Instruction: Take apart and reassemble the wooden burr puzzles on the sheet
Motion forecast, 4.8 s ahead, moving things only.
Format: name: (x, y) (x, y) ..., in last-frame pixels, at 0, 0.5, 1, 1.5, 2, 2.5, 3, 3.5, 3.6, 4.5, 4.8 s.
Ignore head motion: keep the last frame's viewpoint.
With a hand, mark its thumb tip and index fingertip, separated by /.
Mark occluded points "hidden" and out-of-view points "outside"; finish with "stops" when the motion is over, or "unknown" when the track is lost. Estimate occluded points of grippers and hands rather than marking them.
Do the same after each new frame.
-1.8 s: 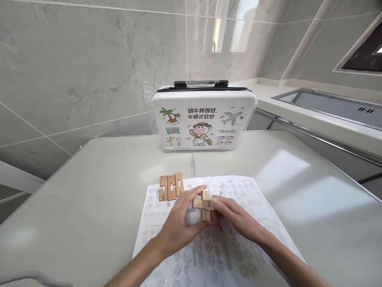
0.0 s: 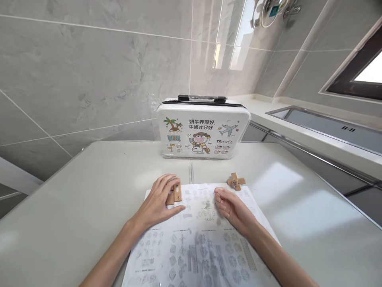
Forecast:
brown wooden slat with side notch: hidden hidden hidden (170, 199) (174, 203) (177, 208) (181, 213) (177, 193) (177, 194) (195, 202) (194, 203)
brown C-shaped wooden slat: (170, 197) (171, 193) (171, 195) (177, 197) (179, 200) (193, 216) (190, 213) stops
brown wooden slat with oval slot: (177, 192) (177, 189) (177, 191) (183, 192) (185, 196) (202, 215) (202, 216) (203, 212) (203, 212) (208, 201) (207, 201)
left hand: (183, 206)/(182, 183) (179, 202)/(176, 178) (180, 202)/(178, 180) (186, 206)/(183, 180) (189, 208)/(185, 183) (204, 239)/(204, 199) (185, 235)/(188, 197) (177, 199)/(171, 196) (177, 199)/(171, 198) (189, 198)/(189, 210) (189, 198)/(183, 210)
right hand: (217, 191)/(218, 195) (217, 190)/(220, 197) (217, 191)/(220, 197) (217, 192)/(219, 197) (215, 193)/(217, 198) (204, 208)/(204, 209) (202, 241)/(199, 200) (203, 227)/(202, 197) (203, 227)/(202, 197) (206, 216)/(211, 192) (207, 219)/(211, 193)

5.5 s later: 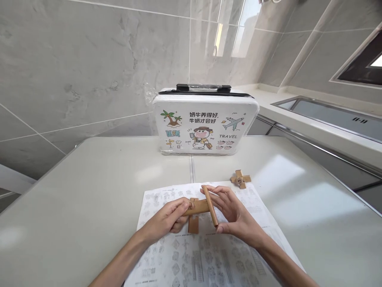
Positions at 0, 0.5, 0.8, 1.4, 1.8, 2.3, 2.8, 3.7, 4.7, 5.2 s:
brown wooden slat with side notch: (196, 207) (196, 209) (204, 213) (206, 213) (206, 214) (207, 214) (198, 199) (189, 194) (197, 210) (197, 208)
brown C-shaped wooden slat: (193, 222) (193, 222) (193, 222) (193, 222) (193, 222) (193, 222) (193, 222) (213, 193) (207, 208) (202, 214)
brown wooden slat with oval slot: (210, 206) (209, 209) (203, 216) (205, 216) (206, 216) (206, 216) (198, 200) (192, 194) (205, 213) (209, 207)
left hand: (190, 202)/(184, 216) (191, 204)/(183, 217) (197, 206)/(193, 221) (199, 208)/(200, 222) (199, 208)/(200, 222) (198, 208)/(200, 222) (189, 198)/(193, 210) (185, 193)/(188, 203) (198, 209)/(200, 222) (196, 211)/(200, 215)
right hand: (215, 233)/(214, 194) (212, 236)/(213, 197) (206, 244)/(207, 203) (211, 241)/(206, 199) (212, 242)/(208, 200) (211, 242)/(207, 199) (213, 205)/(209, 196) (213, 205)/(220, 189) (213, 229)/(212, 199) (209, 236)/(206, 204)

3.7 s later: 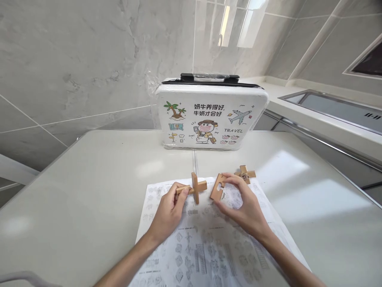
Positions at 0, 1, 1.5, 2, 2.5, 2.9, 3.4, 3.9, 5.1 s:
brown wooden slat with side notch: (192, 188) (200, 204) (200, 202) (201, 203) (201, 203) (202, 201) (202, 200) (202, 200) (224, 176)
brown C-shaped wooden slat: (218, 187) (213, 203) (208, 208) (207, 208) (206, 209) (206, 209) (204, 207) (205, 207) (224, 174)
brown wooden slat with oval slot: (195, 188) (208, 207) (212, 201) (211, 201) (210, 201) (209, 198) (206, 196) (206, 196) (223, 173)
left hand: (188, 187)/(190, 197) (201, 203)/(203, 216) (199, 205)/(202, 209) (199, 204)/(202, 208) (198, 204)/(200, 214) (197, 199)/(197, 212) (194, 196)/(195, 209) (195, 197)/(194, 211) (196, 197)/(198, 202)
right hand: (216, 199)/(223, 183) (216, 223)/(216, 194) (212, 230)/(209, 198) (210, 229)/(211, 199) (210, 228)/(210, 199) (222, 203)/(209, 193) (216, 199)/(212, 208) (214, 201)/(213, 209) (229, 181)/(224, 183)

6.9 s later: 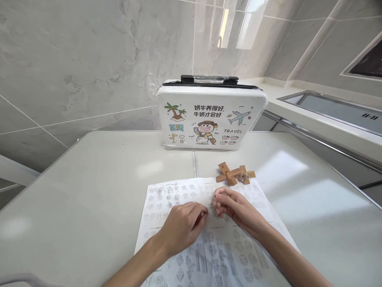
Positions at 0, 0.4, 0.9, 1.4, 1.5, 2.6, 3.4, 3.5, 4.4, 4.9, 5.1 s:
pale notched wooden block: (244, 175) (244, 175) (244, 175) (244, 175) (244, 175) (244, 175) (244, 173) (244, 173) (235, 176) (205, 206) (207, 211)
pale wooden block with narrow neck: (244, 176) (244, 176) (244, 176) (244, 176) (244, 176) (244, 176) (244, 176) (244, 176) (236, 179) (206, 209) (207, 214)
pale wooden block with wide notch: (247, 175) (247, 175) (247, 175) (247, 175) (247, 175) (247, 175) (248, 174) (248, 174) (237, 179) (207, 207) (208, 211)
left hand: (202, 215)/(206, 219) (203, 215)/(206, 219) (202, 215)/(206, 219) (202, 214)/(206, 219) (202, 215)/(206, 219) (203, 215)/(207, 218) (202, 215)/(207, 219) (202, 215)/(207, 219) (204, 212)/(206, 212) (216, 223)/(208, 199) (216, 231)/(211, 206)
right hand: (217, 193)/(218, 202) (217, 194)/(218, 203) (217, 194)/(218, 202) (217, 194)/(218, 202) (217, 194)/(217, 202) (229, 185)/(244, 207) (245, 176)/(245, 178) (245, 176)/(244, 176) (233, 187)/(232, 200) (209, 215)/(214, 224) (210, 222)/(210, 232)

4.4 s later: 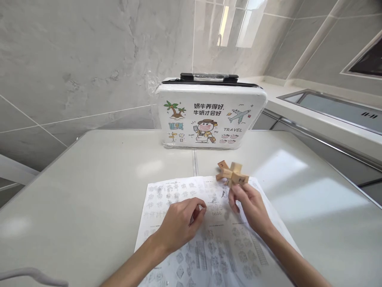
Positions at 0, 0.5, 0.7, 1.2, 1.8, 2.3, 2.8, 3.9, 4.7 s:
pale notched wooden block: (235, 174) (205, 204) (206, 209) (206, 208) (206, 210) (194, 195) (187, 185) stops
pale wooden block with narrow neck: (235, 177) (206, 207) (206, 212) (207, 201) (200, 200) (203, 193) (203, 192) (193, 192) (170, 185)
pale wooden block with wide notch: (237, 177) (207, 205) (208, 208) (204, 205) (204, 205) (210, 193) (212, 189) (203, 212) (208, 191)
left hand: (203, 210)/(205, 211) (215, 221)/(208, 197) (216, 228)/(210, 204) (215, 225)/(205, 196) (214, 223)/(207, 198) (197, 202)/(193, 187) (189, 197)/(185, 177) (191, 192)/(195, 194) (171, 185)/(170, 173)
right hand: (232, 185)/(232, 198) (209, 213)/(213, 222) (210, 220)/(210, 230) (210, 211)/(212, 210) (211, 208)/(208, 203) (214, 198)/(210, 193) (215, 194)/(211, 190) (210, 214)/(205, 213) (213, 196)/(214, 197)

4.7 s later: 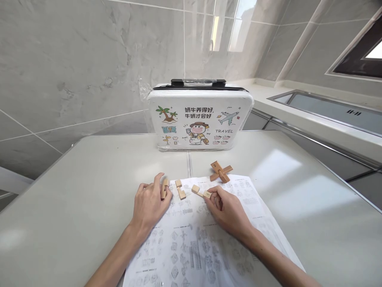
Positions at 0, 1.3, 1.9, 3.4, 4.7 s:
pale notched wooden block: (180, 189) (182, 194) (189, 204) (155, 191) (155, 191)
pale wooden block with narrow neck: (164, 188) hidden hidden (149, 195) (149, 195)
pale wooden block with wide notch: (201, 192) (199, 194) (195, 199) (161, 190) (161, 190)
left hand: (166, 188)/(165, 176) (187, 200)/(186, 183) (195, 214)/(195, 190) (186, 207)/(194, 205) (192, 216)/(201, 210)
right hand: (206, 197)/(208, 198) (205, 201)/(210, 203) (200, 208)/(202, 207) (204, 206)/(199, 208) (206, 199)/(203, 203)

